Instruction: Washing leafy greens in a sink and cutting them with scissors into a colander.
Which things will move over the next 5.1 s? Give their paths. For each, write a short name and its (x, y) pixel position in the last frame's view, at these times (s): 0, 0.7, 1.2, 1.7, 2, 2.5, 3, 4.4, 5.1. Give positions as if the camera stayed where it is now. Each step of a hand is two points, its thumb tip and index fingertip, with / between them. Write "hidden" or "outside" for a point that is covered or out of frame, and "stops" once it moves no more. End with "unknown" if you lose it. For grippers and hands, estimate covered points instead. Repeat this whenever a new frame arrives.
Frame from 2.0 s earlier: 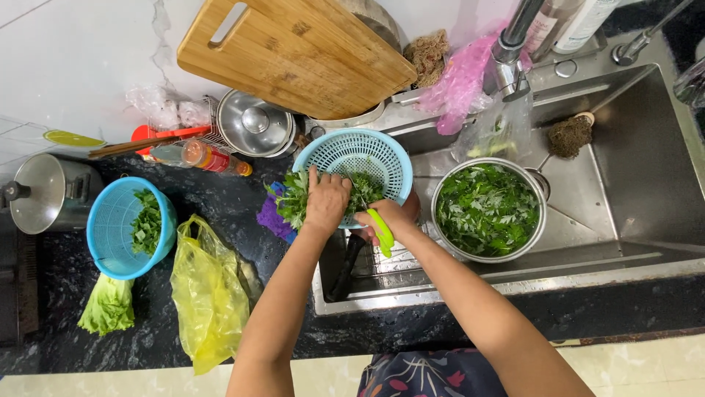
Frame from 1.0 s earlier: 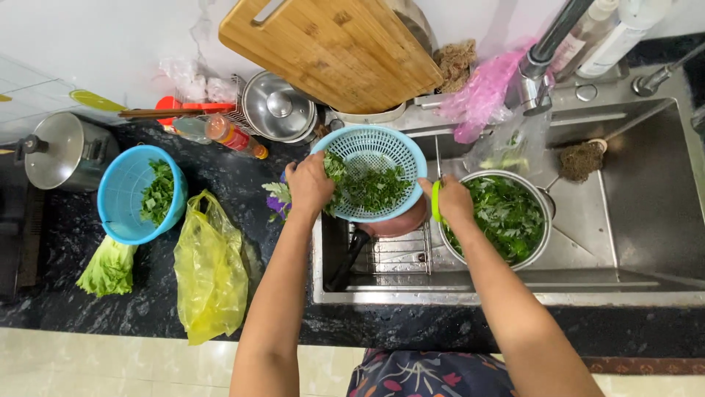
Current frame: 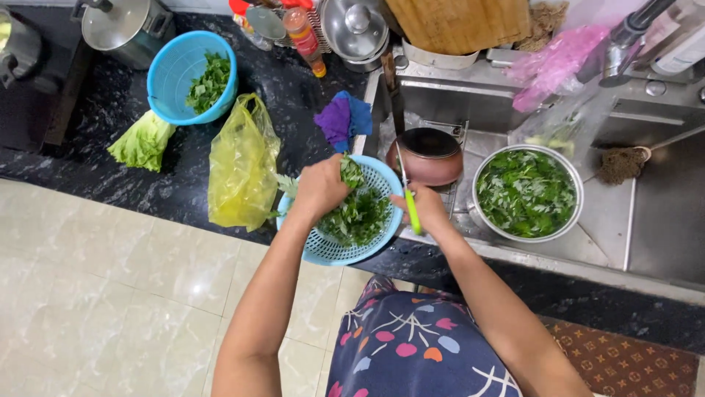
green-handled scissors: (408, 196) (376, 252) (372, 247) (366, 248) (365, 248) (365, 241) (366, 247) stops
bunch of leafy greens: (336, 193) (340, 225) (338, 228) (340, 232) (340, 234) (334, 231) stops
left hand: (347, 178)/(343, 163) (349, 226)/(352, 180) (348, 226)/(354, 211) (348, 230)/(338, 216) (350, 237)/(340, 219) (347, 232)/(335, 216) (344, 235)/(336, 218) (341, 236)/(344, 215) (339, 228)/(338, 210)
right hand: (393, 199)/(403, 193) (349, 269)/(375, 238) (351, 250)/(371, 250) (346, 250)/(370, 250) (343, 247)/(368, 249) (342, 241)/(371, 244) (349, 250)/(370, 248) (342, 250)/(361, 263) (335, 263)/(369, 243)

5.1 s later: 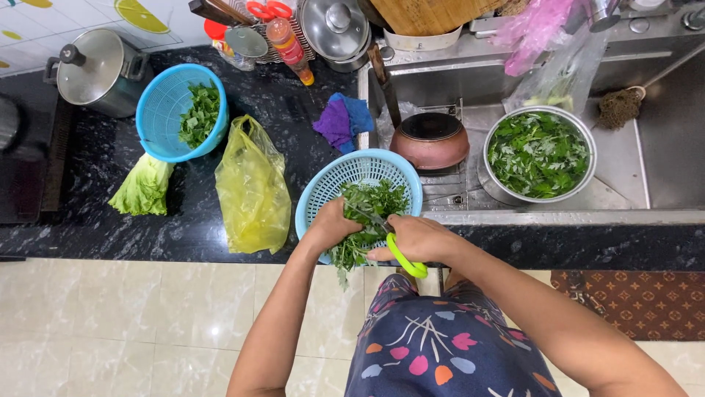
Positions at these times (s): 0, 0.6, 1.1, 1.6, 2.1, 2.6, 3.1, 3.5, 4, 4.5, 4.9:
green-handled scissors: (391, 237) (390, 237) (386, 236) (386, 235) (387, 235) (388, 236) (385, 234) (386, 234) (394, 227) (387, 239) (400, 211)
bunch of leafy greens: (354, 229) (355, 229) (356, 230) (356, 229) (356, 231) (355, 231) (356, 232) (356, 232) (359, 227) (363, 225) (353, 212)
left hand: (361, 225)/(355, 208) (353, 229)/(345, 209) (355, 227)/(345, 211) (356, 230)/(347, 213) (356, 227)/(349, 209) (359, 232)/(355, 217) (362, 235)/(356, 220) (362, 233)/(354, 221) (357, 223)/(346, 211) (363, 222)/(349, 202) (347, 219)/(331, 200)
right hand: (370, 258)/(395, 233) (367, 255)/(395, 233) (369, 245)/(391, 236) (371, 245)/(392, 239) (373, 244)/(391, 240) (373, 246)/(398, 242) (369, 240)/(395, 247) (369, 241)/(396, 246) (375, 236)/(403, 243) (366, 258)/(394, 241) (395, 236)/(406, 209)

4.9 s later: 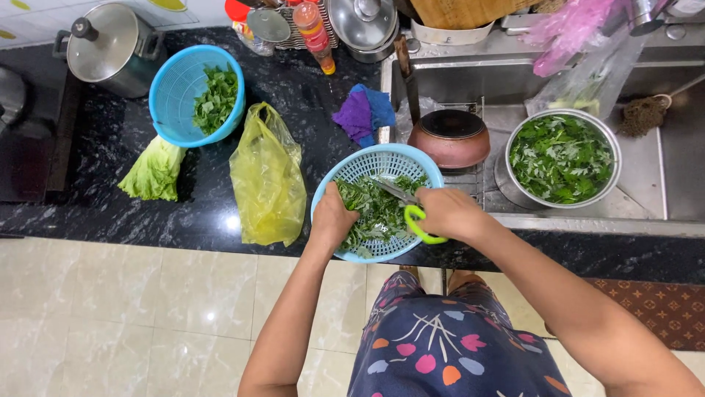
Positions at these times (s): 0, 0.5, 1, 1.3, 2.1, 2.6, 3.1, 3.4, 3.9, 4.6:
green-handled scissors: (411, 208) (407, 216) (407, 216) (407, 216) (407, 216) (407, 216) (407, 216) (406, 209) (404, 214) (424, 226)
bunch of leafy greens: (361, 207) (362, 207) (366, 208) (368, 206) (373, 210) (372, 201) (362, 197) (352, 199) (350, 198) (382, 201)
left hand: (354, 213)/(339, 194) (368, 216)/(350, 194) (370, 218)/(353, 194) (378, 217)/(358, 191) (383, 215)/(365, 189) (382, 215)/(364, 186) (361, 194)/(349, 176) (348, 205)/(338, 189) (339, 205)/(330, 184) (375, 201)/(366, 184)
right hand: (406, 234)/(417, 206) (370, 207)/(369, 198) (383, 193)/(381, 192) (373, 198)/(376, 193) (381, 198)/(382, 193) (433, 170)/(422, 173) (622, 183)/(630, 165) (431, 216)/(429, 192) (418, 219)/(415, 204) (429, 253)/(433, 216)

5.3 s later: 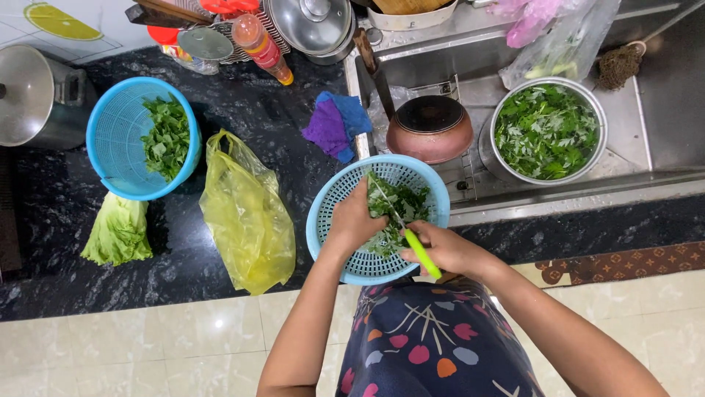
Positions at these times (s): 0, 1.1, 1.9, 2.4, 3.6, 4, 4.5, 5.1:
green-handled scissors: (409, 234) (406, 245) (402, 237) (413, 238) (405, 247) (403, 242) (400, 238) (443, 240)
left hand: (384, 220)/(363, 177) (373, 235)/(366, 212) (365, 237)/(364, 217) (356, 225)/(360, 201) (366, 231)/(366, 217) (370, 234)/(370, 221) (367, 230)/(366, 220) (343, 216)/(348, 207)
right hand: (402, 254)/(400, 236) (404, 260)/(401, 250) (395, 245)/(403, 243) (406, 248)/(417, 256) (384, 256)/(407, 261) (380, 250)/(405, 258) (377, 245)/(404, 258) (419, 256)/(452, 251)

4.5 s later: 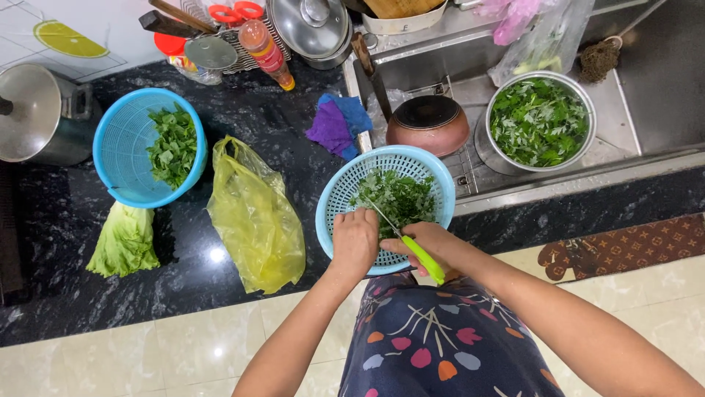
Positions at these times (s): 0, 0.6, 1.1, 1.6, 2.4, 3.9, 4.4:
green-handled scissors: (405, 239) (447, 238) (409, 243) (421, 244) (407, 239) (404, 236) (405, 249)
left hand: (372, 234)/(370, 223) (348, 222)/(351, 212) (345, 218)/(349, 208) (371, 215)/(366, 194) (367, 223)/(361, 217) (360, 230)/(360, 226) (373, 235)/(368, 197)
right hand: (383, 246)/(411, 258) (425, 255)/(457, 248) (408, 246)/(427, 234) (401, 265)/(418, 252) (385, 252)/(415, 246) (387, 245)/(413, 256) (382, 263)/(408, 267)

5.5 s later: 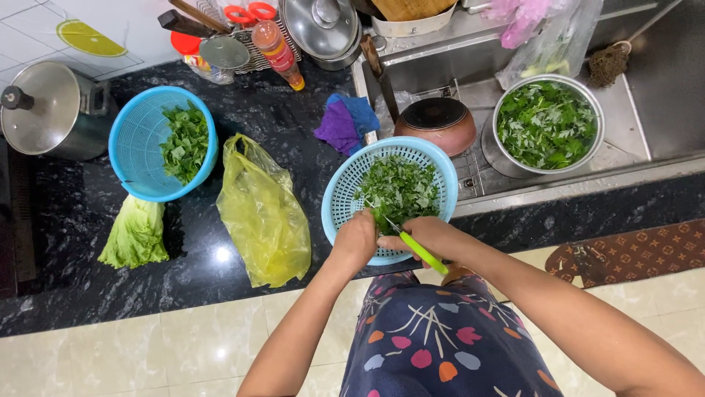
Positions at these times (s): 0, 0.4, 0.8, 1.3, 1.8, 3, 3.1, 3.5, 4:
green-handled scissors: (404, 236) (412, 235) (410, 242) (411, 238) (418, 238) (415, 238) (424, 247) (457, 229) (447, 231)
left hand: (372, 229)/(366, 220) (369, 220)/(364, 212) (379, 222)/(370, 215) (381, 222)/(373, 230) (371, 221)/(361, 221) (371, 217)/(368, 218) (369, 217)/(364, 213) (363, 239)/(362, 232) (363, 240)/(354, 234)
right hand: (380, 243)/(410, 254) (390, 240)/(423, 256) (386, 255)/(411, 257) (388, 254)/(408, 244) (396, 244)/(428, 257) (392, 246)/(428, 261) (402, 253)/(437, 266) (440, 247)/(466, 239) (451, 243)/(457, 232)

